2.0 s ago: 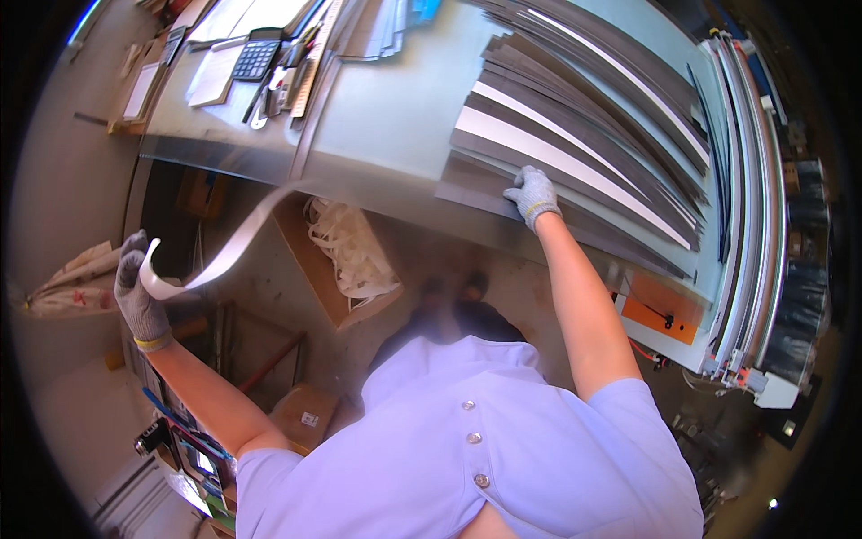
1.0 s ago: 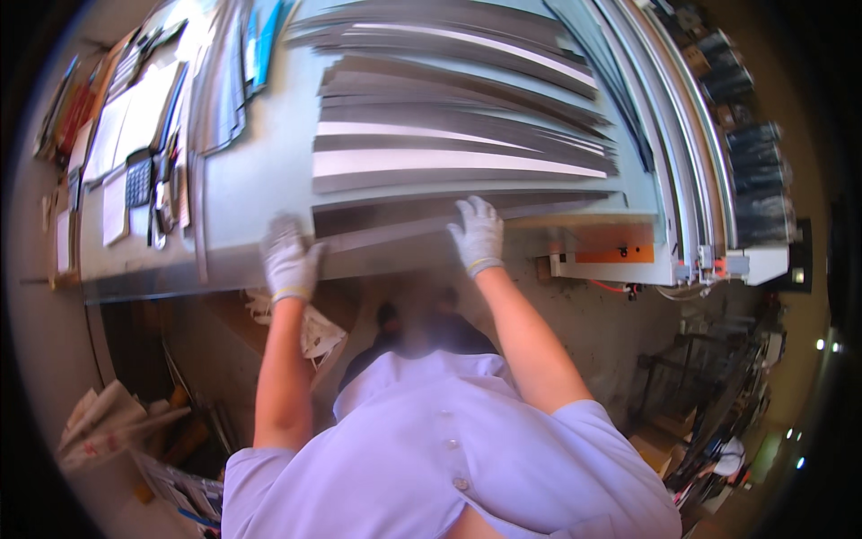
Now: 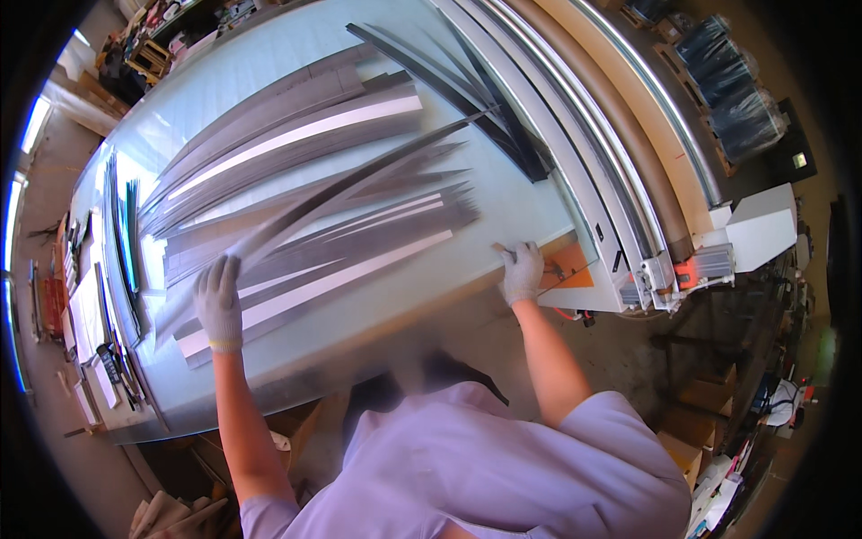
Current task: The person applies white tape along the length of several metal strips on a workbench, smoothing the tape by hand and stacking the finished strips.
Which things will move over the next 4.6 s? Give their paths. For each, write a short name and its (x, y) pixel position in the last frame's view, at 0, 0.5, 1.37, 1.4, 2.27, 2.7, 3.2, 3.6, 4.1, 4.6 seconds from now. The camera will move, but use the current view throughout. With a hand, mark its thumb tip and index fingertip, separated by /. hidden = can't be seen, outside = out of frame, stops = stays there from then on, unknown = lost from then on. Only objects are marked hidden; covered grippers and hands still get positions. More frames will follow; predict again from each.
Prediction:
small tape piece: (500, 248) (500, 248) hidden hidden (520, 281) hidden hidden hidden hidden hidden
left hand: (234, 273)/(233, 258) (265, 250)/(259, 212) (277, 247)/(268, 218) (284, 248)/(275, 218) (442, 274)/(438, 242) (446, 269)/(443, 239) (447, 267)/(445, 237) (443, 268)/(443, 239) (449, 266)/(446, 237) (404, 290)/(395, 257)
right hand: (503, 252)/(513, 250) (394, 205)/(390, 180) (467, 220)/(470, 209) (488, 230)/(491, 222) (538, 269)/(542, 263) (461, 238)/(462, 233) (459, 241)/(459, 235) (455, 253)/(454, 242) (476, 243)/(475, 237) (503, 235)/(502, 227)

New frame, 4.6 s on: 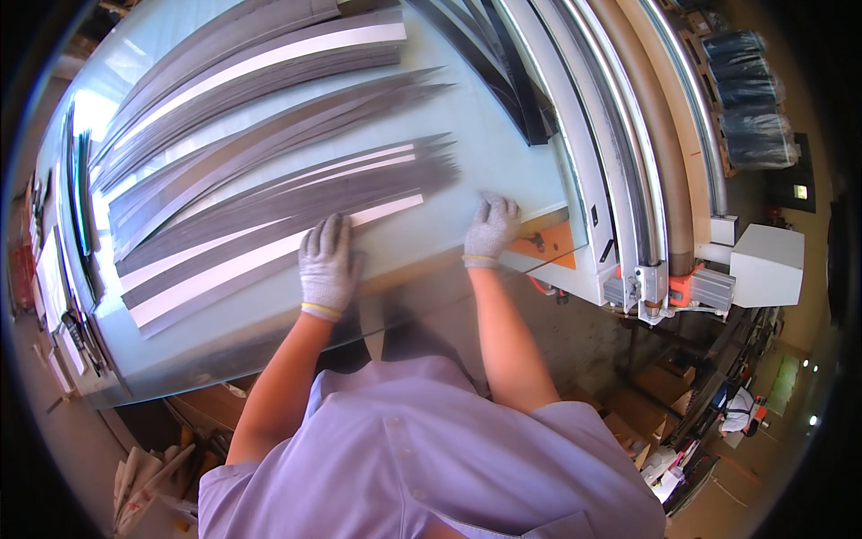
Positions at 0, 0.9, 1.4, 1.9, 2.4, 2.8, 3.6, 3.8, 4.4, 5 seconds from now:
dark tapered strip: (280, 255) (295, 311) (294, 312) (294, 312) (297, 309) stops
white tape backing ribbon: (273, 251) (285, 309) (285, 313) (285, 313) (291, 308) stops
left hand: (360, 254)/(352, 217) (349, 298)/(341, 267) (319, 276)/(294, 237) (317, 269)/(292, 233) (421, 290)/(427, 263) (423, 283)/(431, 252) (420, 285)/(426, 257) stops
right hand: (483, 201)/(484, 192) (447, 203)/(447, 189) (373, 225)/(396, 176) (426, 199)/(444, 164) (463, 254)/(464, 248) (446, 255)/(445, 248) stops

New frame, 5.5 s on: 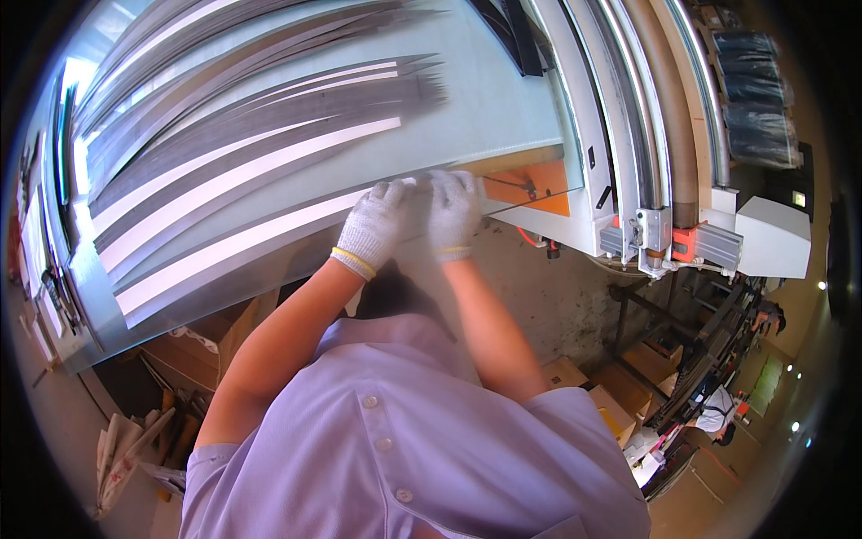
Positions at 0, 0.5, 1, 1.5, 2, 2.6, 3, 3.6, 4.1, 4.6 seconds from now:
dark tapered strip: (267, 234) (266, 237) (248, 232) (248, 242) stops
white tape backing ribbon: (260, 232) (260, 234) (239, 230) (239, 241) stops
small tape piece: hidden hidden hidden hidden (494, 174) (494, 174) (494, 174) (514, 186) hidden hidden
left hand: (399, 216)/(408, 185) (403, 211)/(407, 178) (359, 216)/(367, 187) (273, 179)/(243, 145) (274, 182)/(242, 150) (277, 183)/(246, 148) (276, 180)/(244, 147) (247, 184)/(225, 159) (374, 212)/(380, 185) (374, 213)/(381, 182)
right hand: (436, 183)/(436, 173) (458, 171)/(464, 160) (421, 171)/(438, 162) (304, 165)/(309, 116) (362, 137)/(375, 89) (334, 145)/(352, 100) (366, 121)/(377, 88) (512, 186)/(531, 184) (413, 180)/(414, 174) (400, 180)/(399, 172)

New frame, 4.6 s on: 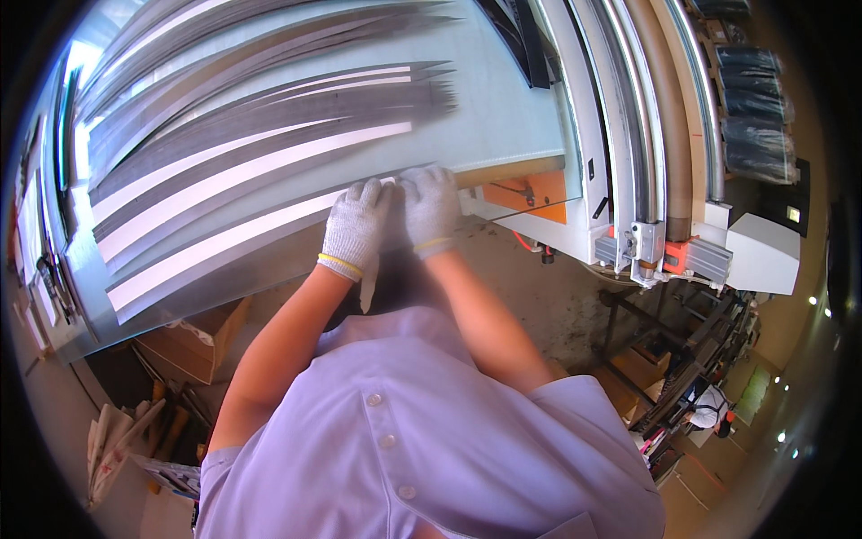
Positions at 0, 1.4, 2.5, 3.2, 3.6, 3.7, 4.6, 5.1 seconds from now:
left hand: (380, 214)/(388, 184) (380, 218)/(386, 185) (381, 218)/(387, 185) (362, 222)/(369, 193) (361, 225)/(368, 194) (360, 226)/(367, 194) (328, 235)/(329, 212) (306, 243)/(305, 213)
right hand: (407, 183)/(406, 175) (406, 184)/(405, 179) (410, 185)/(410, 180) (388, 195)/(388, 187) (383, 199)/(388, 183) (378, 205)/(381, 187) (354, 260)/(354, 256) (318, 220)/(330, 190)

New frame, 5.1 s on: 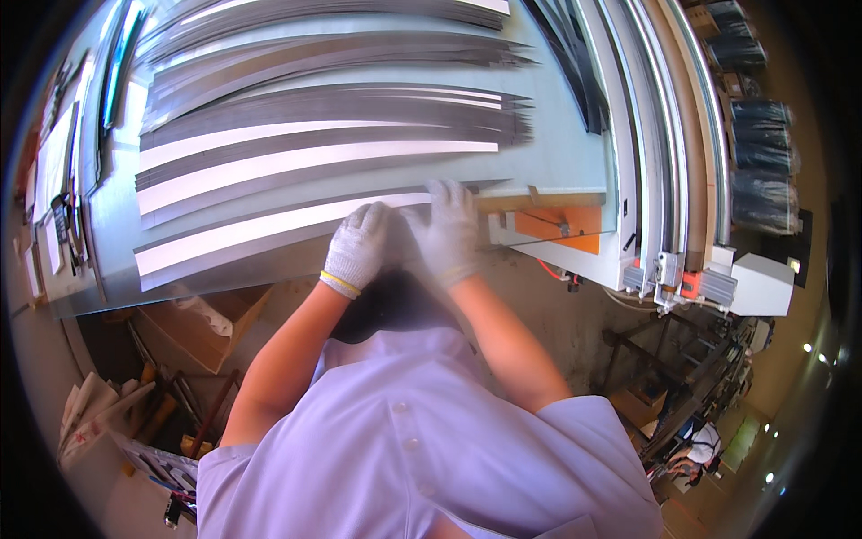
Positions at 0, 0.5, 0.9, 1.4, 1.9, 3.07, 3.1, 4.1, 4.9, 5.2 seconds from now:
dark tapered strip: (307, 221) (309, 228) (296, 227) (285, 230) (290, 226) (257, 228) (259, 226) (274, 218) (277, 201) (284, 194)
white tape backing ribbon: (299, 217) (294, 224) (252, 237) (240, 238) (239, 238) (189, 262) (191, 263) (179, 260) (199, 279) (203, 279)
left hand: (378, 237)/(385, 208) (385, 241)/(389, 206) (314, 252)/(317, 221) (262, 259)/(261, 232) (266, 258)/(264, 234) (187, 276)/(171, 261) (186, 276)/(171, 260) (181, 275)/(153, 257) (156, 260)/(152, 249) (168, 259)/(168, 254)
right hand: (408, 214)/(425, 189) (411, 216)/(412, 210) (356, 335)/(345, 318) (333, 338)/(347, 316) (270, 240)/(271, 235) (176, 289)/(174, 263) (169, 280)/(167, 253) (173, 275)/(172, 271) (185, 240)/(187, 233) (191, 236)/(193, 228)

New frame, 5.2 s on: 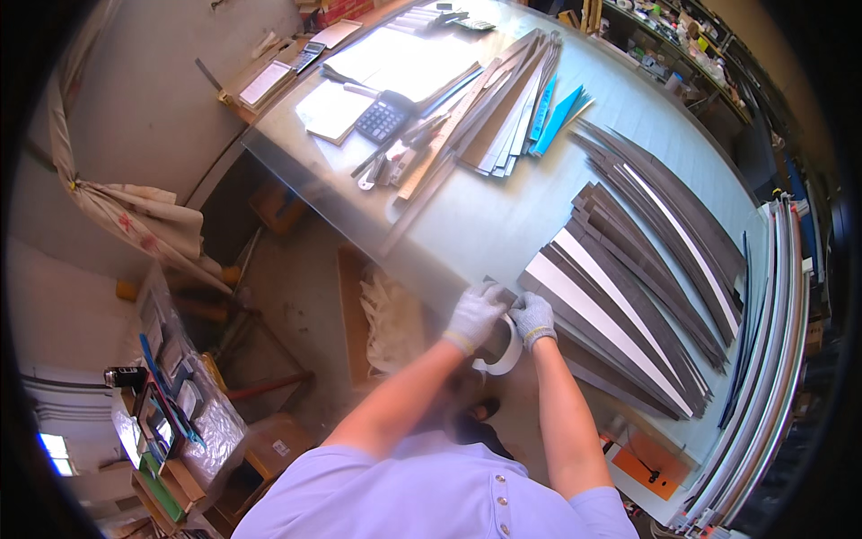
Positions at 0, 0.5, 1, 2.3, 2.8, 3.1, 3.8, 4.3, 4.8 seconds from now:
dark tapered strip: (582, 352) (577, 357) (569, 352) (566, 364) (566, 365) (577, 377) (611, 397) (583, 397) (695, 299)
white tape backing ribbon: (509, 357) (449, 336) (314, 331) hidden hidden hidden hidden hidden hidden
small tape piece: (683, 449) (683, 449) (683, 449) (683, 449) (683, 449) (683, 449) (683, 449) (679, 450) (665, 461)
left hand: (498, 314)/(500, 309) (433, 330)/(438, 326) (273, 294)/(273, 282) (469, 300)/(461, 257) (490, 334)/(498, 290) (486, 305)/(483, 265) (564, 387)/(586, 355) (564, 387)/(581, 378) (667, 274)/(682, 266)
right hand: (512, 311)/(517, 308) (511, 307)/(515, 305) (538, 309)/(540, 309) (599, 385)/(622, 379) (597, 385)/(620, 380) (592, 381)/(617, 378) (643, 433)/(664, 421) (670, 452)/(678, 448) (660, 465)/(666, 464)

